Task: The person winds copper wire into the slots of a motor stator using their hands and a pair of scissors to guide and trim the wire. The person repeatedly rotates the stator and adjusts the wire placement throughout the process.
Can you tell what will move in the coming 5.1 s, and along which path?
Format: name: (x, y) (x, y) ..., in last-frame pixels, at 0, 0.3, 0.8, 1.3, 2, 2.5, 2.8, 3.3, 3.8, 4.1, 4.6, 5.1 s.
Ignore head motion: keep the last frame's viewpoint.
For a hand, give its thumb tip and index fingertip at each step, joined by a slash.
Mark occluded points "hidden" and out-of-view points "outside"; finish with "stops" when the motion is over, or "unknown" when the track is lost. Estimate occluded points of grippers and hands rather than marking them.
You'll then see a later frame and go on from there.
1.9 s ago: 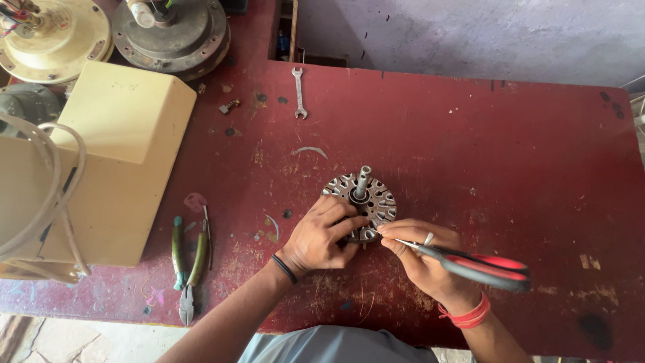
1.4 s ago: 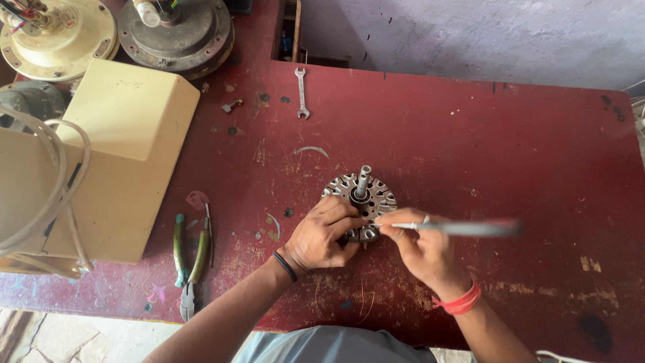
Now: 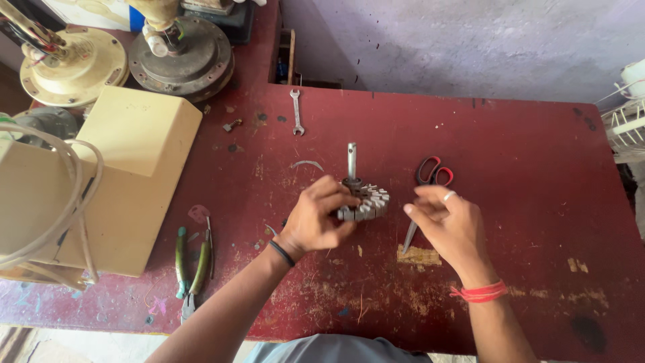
round slotted metal motor stator with shaft: (355, 200) (348, 167) (347, 161) (349, 160) (351, 160) (346, 160) (342, 158) (348, 160) (350, 160) stops
thin copper wire: (361, 306) (342, 286) (313, 255) (315, 250) (318, 244) (316, 253) (316, 242) (316, 222) (323, 220) (326, 222) (339, 224) (338, 224)
left hand: (348, 220)/(352, 203) (344, 162)/(342, 154) (342, 145)/(346, 137) (345, 146)/(346, 142) (349, 146)/(347, 138) (336, 185)/(325, 173) (339, 203)/(350, 209) (329, 136)/(338, 154) (335, 136)/(342, 156) (338, 133)/(345, 154) (350, 120)/(352, 145) (352, 120)/(351, 142)
right hand: (406, 210)/(417, 192) (373, 179)/(377, 150) (359, 148)/(361, 133) (356, 146)/(354, 136) (356, 150)/(356, 141) (352, 160)/(351, 127) (341, 165)/(337, 153) (344, 157)/(348, 148) (347, 155)/(353, 137) (352, 147)/(356, 145) (361, 138)/(365, 128) (362, 143)/(360, 120)

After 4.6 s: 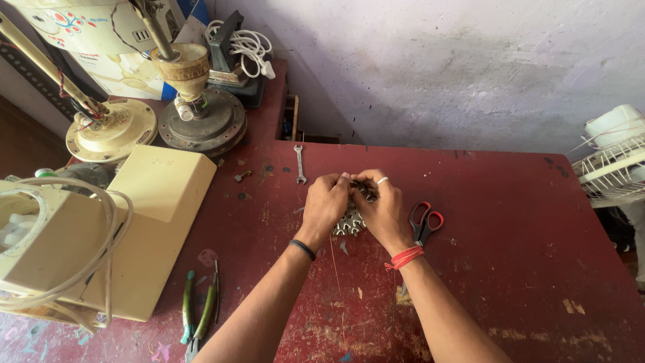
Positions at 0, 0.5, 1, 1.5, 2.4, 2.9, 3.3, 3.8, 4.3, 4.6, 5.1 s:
round slotted metal motor stator with shaft: (348, 207) (347, 208) (345, 206) (343, 205) (342, 207) (341, 206) (339, 207) (340, 207) (335, 214) (329, 214) (339, 215)
thin copper wire: (335, 265) (334, 266) (336, 266) (339, 269) (346, 274) (346, 276) (346, 287) (352, 313) (357, 323) (360, 330) hidden
left hand: (342, 173)/(346, 194) (344, 173)/(345, 191) (333, 191)/(336, 199) (330, 184)/(332, 196) (332, 208)/(334, 204) (328, 216)/(331, 210) (326, 231)/(332, 222) (329, 237)/(336, 237) (325, 252)/(335, 249) (326, 257)/(332, 250) (322, 206)/(309, 183)
right hand: (352, 188)/(355, 179) (353, 192)/(350, 173) (345, 196)/(346, 175) (339, 193)/(339, 180) (341, 203)/(343, 187) (343, 201)/(345, 186) (340, 200)/(344, 187) (340, 202)/(344, 189) (336, 207)/(337, 192) (331, 205)/(332, 192) (347, 201)/(344, 188)

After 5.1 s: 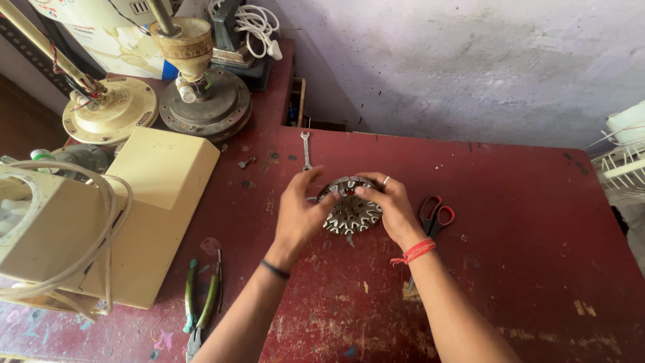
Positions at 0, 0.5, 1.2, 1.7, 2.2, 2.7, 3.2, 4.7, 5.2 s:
scissors with red and black handles: (426, 237) (426, 237) (426, 237) (426, 237) (426, 237) (426, 236) (434, 184) (421, 186) (425, 203)
left hand: (334, 195)/(320, 170) (350, 191)/(344, 170) (351, 189)/(350, 175) (353, 190)/(351, 179) (353, 191)/(350, 177) (348, 188)/(347, 172) (349, 188)/(348, 175) stops
right hand: (359, 191)/(356, 177) (357, 191)/(362, 176) (353, 282)/(344, 285) (332, 347)/(333, 351) (354, 356)/(353, 353) (408, 255)/(427, 269) (408, 204)/(405, 207) (365, 189)/(373, 187) (372, 193)/(377, 190)

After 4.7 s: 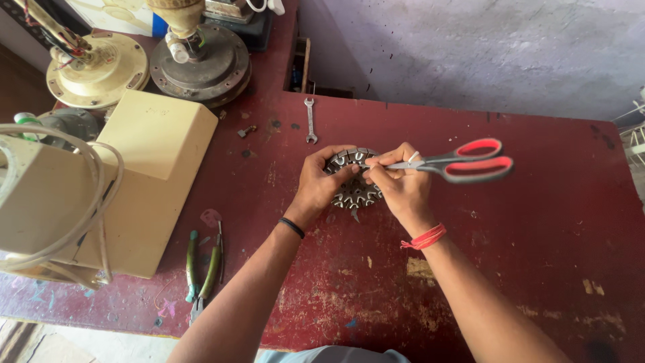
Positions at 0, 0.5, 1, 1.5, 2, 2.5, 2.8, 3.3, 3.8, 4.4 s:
scissors with red and black handles: (435, 164) (439, 183) (424, 200) (407, 212) (397, 214) (394, 209) (394, 212) (456, 213) (428, 209) (433, 204)
left hand: (357, 167)/(355, 152) (358, 167)/(356, 153) (357, 167)/(355, 155) (357, 166)/(356, 154) (359, 168)/(356, 154) (359, 166)/(356, 154) (360, 166)/(357, 155) (359, 163)/(356, 146) (340, 201)/(340, 201) (360, 238)/(366, 247)
right hand: (375, 166)/(383, 164) (382, 170)/(388, 168) (372, 176)/(381, 173) (372, 180)/(371, 176) (370, 177)/(371, 179) (368, 175)/(370, 170) (371, 174)/(372, 171) (415, 187)/(414, 187) (423, 218)/(430, 218) (361, 196)/(353, 180)

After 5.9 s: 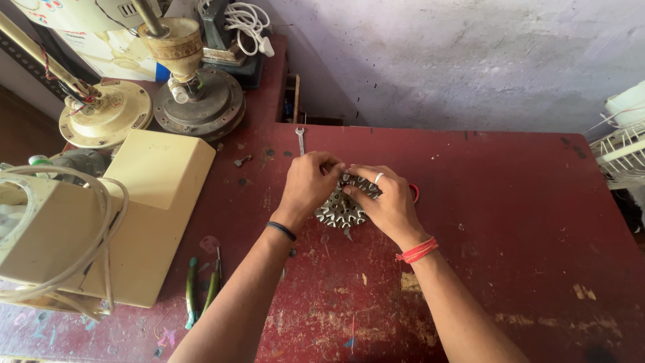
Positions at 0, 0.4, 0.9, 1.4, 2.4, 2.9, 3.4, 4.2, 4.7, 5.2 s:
thin copper wire: (353, 325) (346, 269) (343, 266) (340, 258) (336, 248) (356, 327) (360, 313) hidden hidden hidden
left hand: (341, 164)/(338, 166) (349, 157)/(348, 155) (341, 161)/(339, 160) (346, 161)/(342, 160) (346, 182)/(345, 168) (357, 195)/(347, 170) (349, 201)/(342, 181) (348, 188)/(346, 169) (346, 188)/(344, 175) (349, 189)/(341, 168)
right hand: (348, 189)/(351, 168) (350, 184)/(352, 167) (355, 183)/(352, 170) (360, 184)/(355, 169) (358, 204)/(363, 192) (324, 233)/(326, 231) (335, 227)/(332, 231) (327, 286)/(331, 284) (332, 291)/(337, 306) (359, 320)/(360, 321)

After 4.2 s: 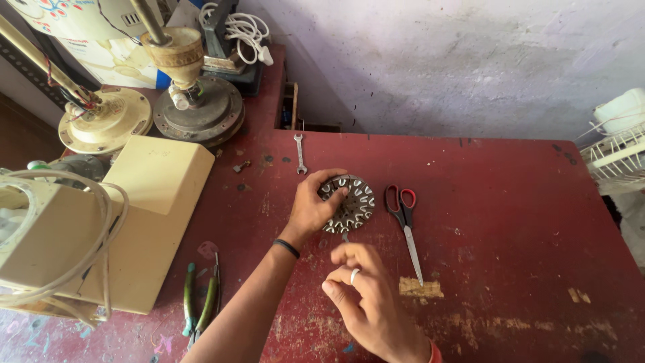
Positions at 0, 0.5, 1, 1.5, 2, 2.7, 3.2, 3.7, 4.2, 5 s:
round slotted metal motor stator with shaft: (345, 204) (343, 207) (343, 203) (339, 204) (344, 204) (340, 203) (340, 204) (343, 204) (349, 212) (326, 229)
scissors with red and black handles: (406, 228) (406, 228) (406, 228) (400, 227) (413, 161) (403, 166) (401, 171) (403, 172) (417, 184) (383, 180)
left hand: (345, 192)/(343, 173) (344, 191)/(341, 179) (346, 192)/(338, 173) (338, 192)/(332, 180) (346, 192)/(340, 184) (341, 191)/(340, 178) (341, 194)/(339, 187) (343, 194)/(339, 190) (343, 205)/(341, 187) (325, 191)/(333, 198)
right hand: (327, 286)/(331, 285) (332, 291)/(337, 305) (358, 319)/(359, 321) (400, 250)/(405, 241) (382, 173)/(375, 174) (363, 175)/(366, 175) (361, 179)/(365, 178) (365, 179)/(371, 178) (378, 184)/(379, 185) (354, 188)/(348, 197)

